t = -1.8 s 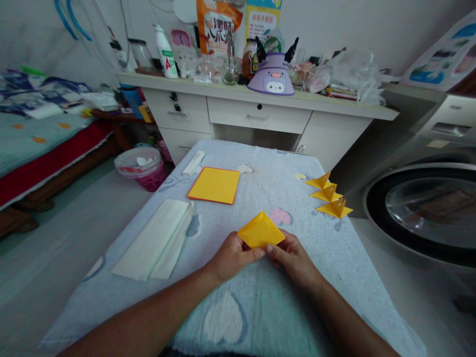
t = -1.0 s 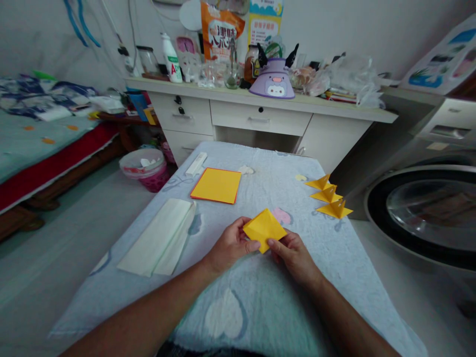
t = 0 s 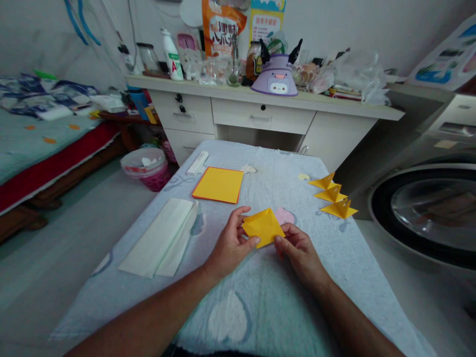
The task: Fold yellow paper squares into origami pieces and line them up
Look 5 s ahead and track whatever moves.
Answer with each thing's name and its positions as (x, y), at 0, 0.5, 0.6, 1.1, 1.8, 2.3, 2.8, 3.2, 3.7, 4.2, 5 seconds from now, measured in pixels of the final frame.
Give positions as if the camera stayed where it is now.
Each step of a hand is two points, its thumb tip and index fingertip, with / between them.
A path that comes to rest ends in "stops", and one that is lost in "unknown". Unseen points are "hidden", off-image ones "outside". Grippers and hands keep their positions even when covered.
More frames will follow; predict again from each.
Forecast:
left hand: (260, 239)/(248, 210) (259, 237)/(249, 212) (260, 238)/(248, 210) (257, 238)/(251, 215) (255, 238)/(250, 218) (251, 238)/(249, 218) (253, 240)/(253, 222) (253, 240)/(259, 230) (252, 237)/(257, 221) (256, 240)/(259, 225) (255, 238)/(262, 229)
right hand: (276, 237)/(276, 239) (277, 235)/(277, 236) (277, 235)/(277, 236) (273, 236)/(274, 238) (274, 236)/(276, 229) (273, 237)/(275, 229) (273, 236)/(273, 228) (273, 235)/(274, 224) (278, 234)/(282, 230) (278, 237)/(278, 227) (280, 239)/(277, 225)

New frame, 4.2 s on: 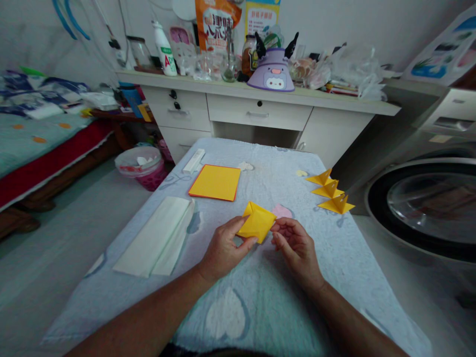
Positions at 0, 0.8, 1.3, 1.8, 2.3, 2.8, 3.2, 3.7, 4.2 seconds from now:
partly folded yellow origami paper: (257, 222) (257, 222) (256, 222) (256, 222) (256, 223) (257, 225) (260, 230) (261, 233) (258, 227)
left hand: (254, 237)/(256, 223) (253, 235)/(259, 226) (252, 235)/(259, 222) (252, 237)/(260, 232) (251, 238)/(258, 217) (253, 238)/(263, 226) (250, 242)/(262, 233) (248, 244)/(266, 232) (252, 243)/(263, 234)
right hand: (275, 234)/(276, 223) (278, 235)/(275, 221) (278, 236)/(274, 222) (276, 240)/(271, 226) (275, 240)/(272, 226) (279, 237)/(277, 222) (282, 236)/(276, 241) (276, 238)/(275, 233) (277, 243)/(268, 234)

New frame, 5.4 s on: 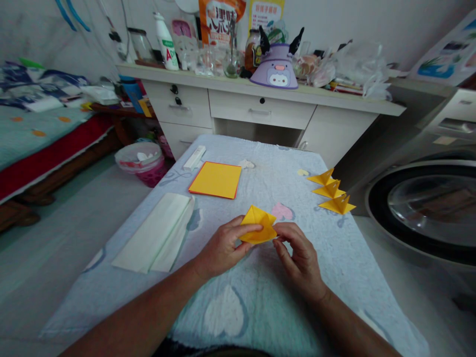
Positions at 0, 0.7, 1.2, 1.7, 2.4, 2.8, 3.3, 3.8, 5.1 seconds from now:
partly folded yellow origami paper: (259, 225) (256, 228) (257, 228) (257, 226) (257, 228) (257, 229) (254, 232) (253, 237) (256, 241)
left hand: (252, 241)/(264, 228) (253, 245)/(260, 230) (252, 244)/(261, 229) (255, 243)/(259, 238) (257, 246)/(257, 245) (258, 245)/(260, 244) (262, 247)/(262, 241) (257, 240)/(259, 238) (256, 237)/(256, 220)
right hand: (278, 243)/(272, 232) (271, 247)/(265, 226) (271, 245)/(263, 233) (271, 245)/(265, 241) (270, 248)/(265, 235) (270, 247)/(262, 241) (267, 247)/(259, 246) (265, 248)/(260, 237) (267, 241)/(262, 238)

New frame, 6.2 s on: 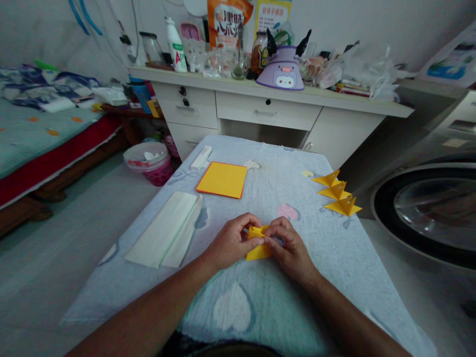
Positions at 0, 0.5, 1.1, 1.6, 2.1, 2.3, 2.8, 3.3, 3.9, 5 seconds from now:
partly folded yellow origami paper: (259, 243) (258, 243) (257, 242) (255, 234) (259, 235) (267, 224) (269, 222) (267, 230) stops
left hand: (263, 240)/(261, 231) (257, 234)/(256, 236) (259, 231)/(254, 230) (254, 224)/(250, 216) (263, 234)/(256, 209) (265, 235)/(254, 209) (274, 237)/(272, 237) (274, 241)/(276, 235) (275, 241)/(275, 233) (265, 231)/(258, 230)
right hand: (265, 237)/(264, 241) (264, 237)/(263, 240) (264, 237)/(264, 240) (265, 238)/(266, 242) (263, 239)/(266, 243) (272, 229)/(274, 229) (272, 230)/(273, 228) (273, 230)/(272, 234) (278, 226)/(275, 226) (272, 232)/(270, 226)

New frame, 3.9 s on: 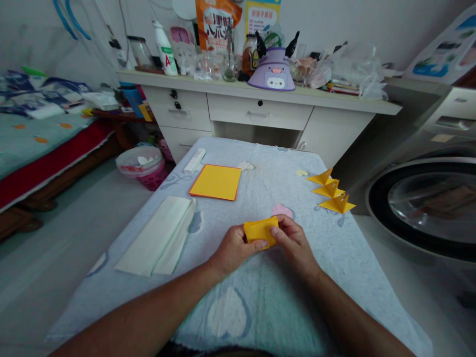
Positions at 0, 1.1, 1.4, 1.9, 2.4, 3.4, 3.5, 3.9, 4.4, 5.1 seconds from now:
partly folded yellow origami paper: (261, 232) (258, 229) (257, 223) (254, 228) (253, 227) (252, 228) (252, 229) (250, 227) (246, 224) (245, 223)
left hand: (269, 243)/(269, 234) (258, 233)/(252, 232) (254, 229)/(249, 215) (249, 236)/(251, 215) (250, 236)/(249, 218) (249, 237)/(247, 223) (250, 238)/(249, 225) (250, 232)/(251, 229) (247, 224)/(245, 220) (247, 223)/(245, 218)
right hand: (272, 228)/(269, 227) (265, 234)/(264, 228) (260, 236)/(260, 234) (257, 239)/(257, 240) (257, 239)/(257, 241) (256, 240)/(258, 244) (256, 240)/(257, 243) (257, 238)/(259, 227) (267, 234)/(263, 224) (266, 238)/(262, 219)

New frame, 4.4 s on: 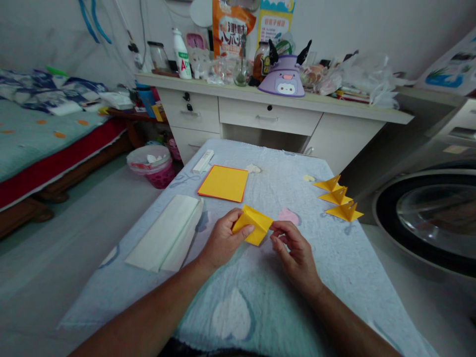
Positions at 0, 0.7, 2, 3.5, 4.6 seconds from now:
left hand: (255, 227)/(252, 222) (254, 226)/(252, 220) (250, 237)/(257, 235) (252, 240)/(260, 237) (256, 239)/(258, 235)
right hand: (274, 238)/(270, 227) (274, 241)/(270, 223) (271, 247)/(266, 228) stops

